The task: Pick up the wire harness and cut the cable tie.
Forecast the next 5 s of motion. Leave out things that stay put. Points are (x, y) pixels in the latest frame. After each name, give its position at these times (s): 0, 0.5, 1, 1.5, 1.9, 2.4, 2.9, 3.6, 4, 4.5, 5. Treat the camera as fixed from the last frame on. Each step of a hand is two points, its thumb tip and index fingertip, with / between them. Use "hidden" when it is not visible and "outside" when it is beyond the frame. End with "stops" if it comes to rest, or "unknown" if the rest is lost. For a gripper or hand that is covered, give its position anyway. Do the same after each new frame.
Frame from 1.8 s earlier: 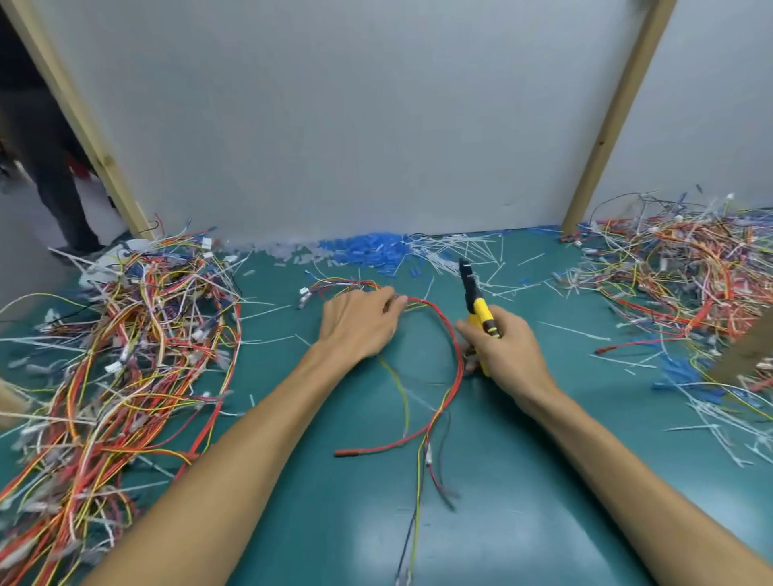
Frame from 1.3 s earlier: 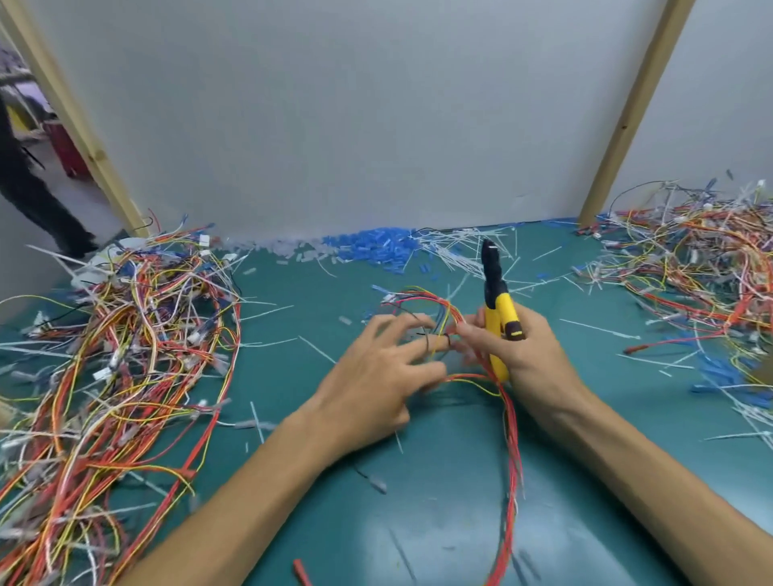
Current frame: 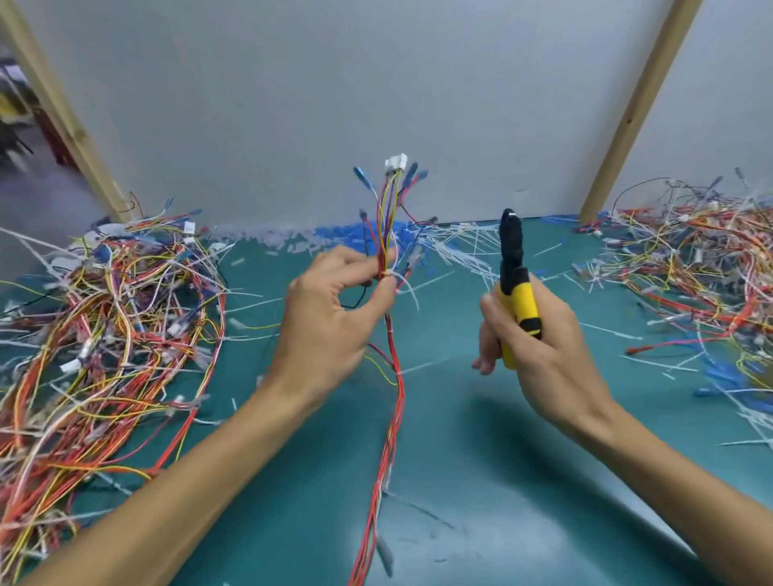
red and yellow wire harness: (400, 382) (434, 423) (425, 457) (420, 456) (423, 444) (420, 443) (431, 460) (418, 455) (413, 446) (439, 434) (451, 426)
yellow and black cutting pliers: (517, 288) (490, 323) (493, 329) (500, 317) (506, 315) (524, 312) (474, 335) (482, 338) (562, 297) (450, 354) (464, 351)
left hand: (390, 278)/(397, 251) (385, 325)/(381, 314) (431, 376)/(436, 355) (429, 361)/(417, 381) (430, 361)/(427, 351) (406, 346)/(408, 344) (431, 391)/(417, 352) (425, 386)/(394, 364) (414, 361)/(381, 343) (420, 362)/(398, 325) (444, 374)/(430, 408)
right hand: (486, 293)/(494, 315) (465, 343)/(480, 348) (459, 343)/(464, 352) (461, 358)/(470, 345) (463, 348)/(474, 347) (480, 330)/(474, 332) (441, 373)/(440, 374) (449, 374)/(460, 391) (522, 321)/(522, 332) (420, 395)/(418, 404) (437, 375)/(446, 396)

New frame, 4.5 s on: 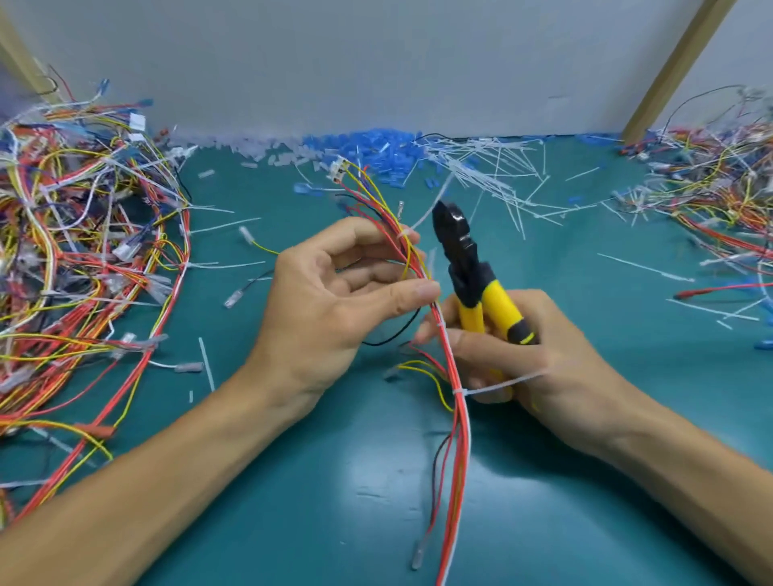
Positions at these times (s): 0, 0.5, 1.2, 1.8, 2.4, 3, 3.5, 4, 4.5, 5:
red and yellow wire harness: (458, 389) (473, 379) (426, 386) (440, 354) (463, 355) (435, 320) (496, 285) (453, 290) (410, 245) (426, 236)
yellow and black cutting pliers: (479, 290) (497, 287) (491, 281) (515, 264) (529, 257) (482, 306) (543, 260) (523, 274) (553, 259) (592, 243)
left hand: (439, 299)/(411, 250) (472, 315)/(448, 357) (439, 328)/(422, 353) (425, 275)/(424, 289) (472, 327)/(446, 370) (396, 258)/(399, 254) (513, 395)/(501, 351) (469, 348)/(475, 327) (450, 318)/(424, 233) (452, 326)/(457, 299)
right hand: (438, 341)/(432, 352) (459, 317)/(469, 342) (453, 322)/(463, 343) (466, 309)/(452, 303) (474, 292)/(478, 313) (440, 333)/(449, 371) (485, 267)/(494, 288) (482, 302)/(478, 331) (501, 305)/(496, 287) (522, 262)/(515, 266)

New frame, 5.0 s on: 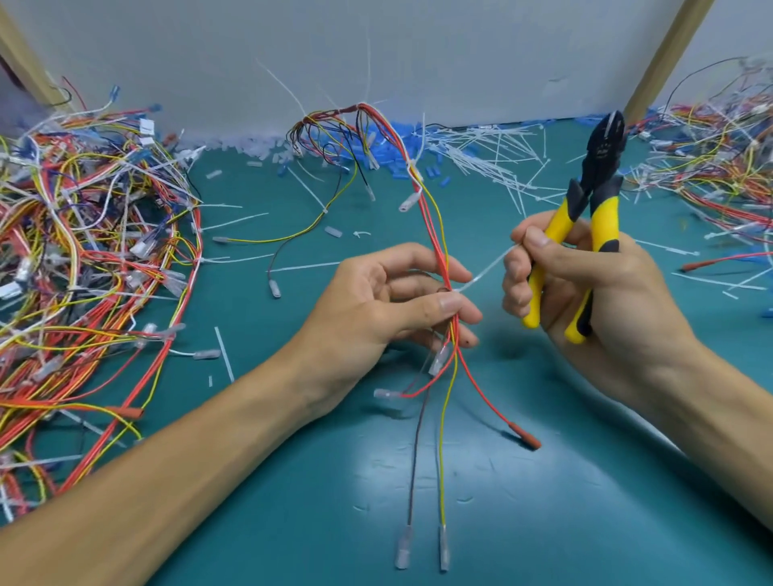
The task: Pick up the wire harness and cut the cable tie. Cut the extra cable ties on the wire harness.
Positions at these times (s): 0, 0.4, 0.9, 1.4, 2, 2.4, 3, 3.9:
red and yellow wire harness: (428, 217) (500, 243) (446, 334) (386, 356) (351, 341) (352, 323) (389, 334) (403, 349)
yellow and black cutting pliers: (589, 215) (539, 226) (509, 299) (537, 245) (544, 236) (509, 284) (643, 213) (733, 136)
left hand: (456, 303)/(460, 278) (504, 409)/(550, 354) (355, 204)/(353, 235) (381, 247)/(383, 210) (343, 208)/(351, 193) (321, 211)/(309, 195) (364, 212)/(373, 205) (364, 192)/(394, 199)
right hand: (522, 238)/(515, 242) (506, 233)/(471, 253) (494, 386)/(462, 355) (496, 291)/(473, 284) (501, 256)/(474, 252) (486, 328)/(462, 338) (586, 225)/(598, 220) (669, 134)/(667, 109)

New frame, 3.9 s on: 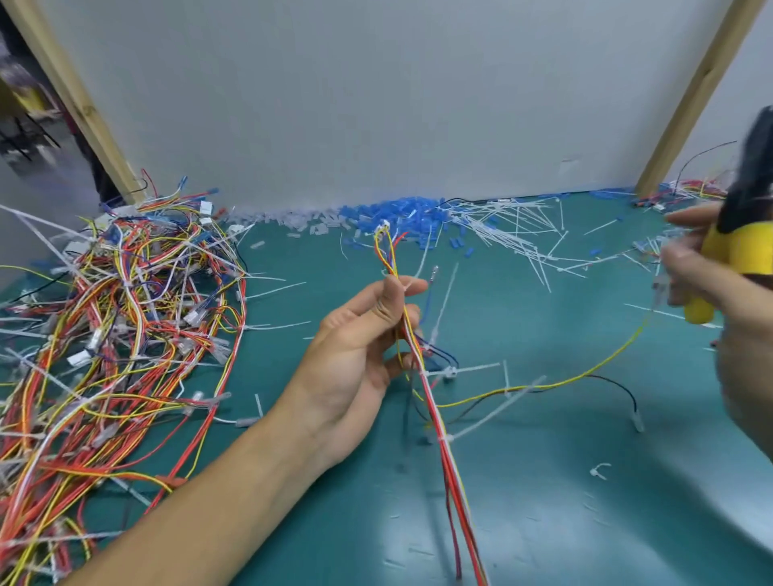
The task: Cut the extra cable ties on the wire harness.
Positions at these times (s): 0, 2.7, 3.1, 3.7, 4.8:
red and yellow wire harness: (441, 429) (530, 450) (539, 453) stops
yellow and black cutting pliers: (743, 236) (529, 373) (536, 371) (533, 379) (536, 382)
left hand: (405, 282)/(430, 285) (475, 346)/(467, 298) (477, 349)/(471, 317) (471, 340)/(475, 300) (468, 345)/(464, 299)
right hand: (682, 233)/(677, 208) (509, 397)/(536, 395) (516, 385)/(549, 389) (509, 405)/(546, 417) (514, 398)/(557, 417)

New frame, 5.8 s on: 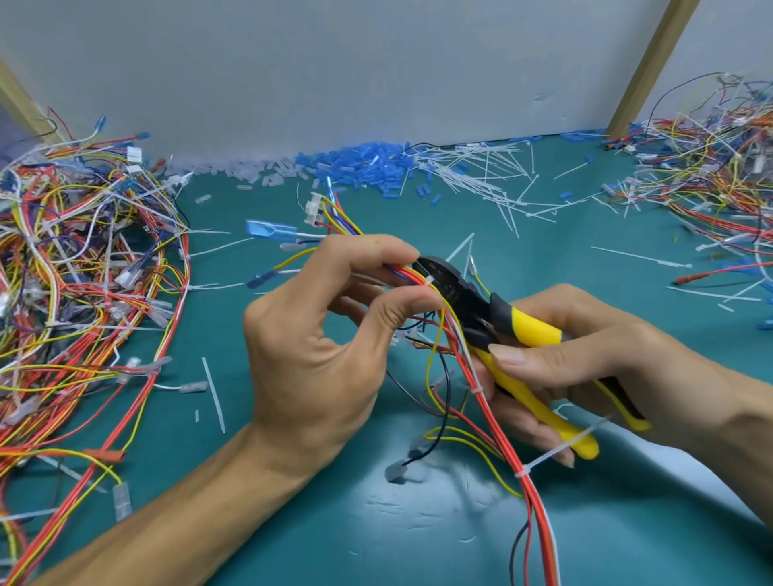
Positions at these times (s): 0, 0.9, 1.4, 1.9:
red and yellow wire harness: (493, 423) (508, 433) hidden hidden
left hand: (429, 273)/(407, 253) (442, 288)/(399, 259) unknown
right hand: (467, 367)/(481, 399) (489, 374)/(513, 376) unknown

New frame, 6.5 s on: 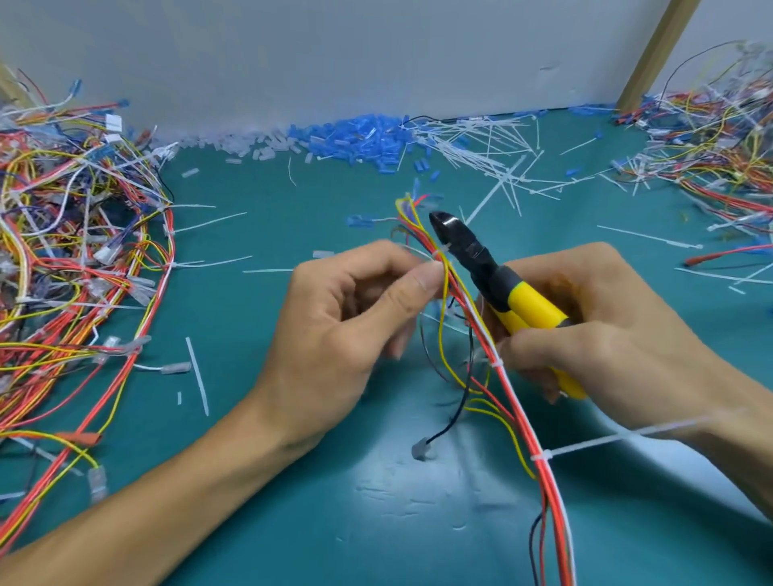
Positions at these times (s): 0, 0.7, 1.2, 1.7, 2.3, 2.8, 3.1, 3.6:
red and yellow wire harness: hidden (508, 417) (475, 412) (471, 376) (475, 378) (482, 394) (486, 395) (486, 400)
yellow and black cutting pliers: hidden (499, 305) (490, 288) (573, 203) (505, 295) (496, 306) stops

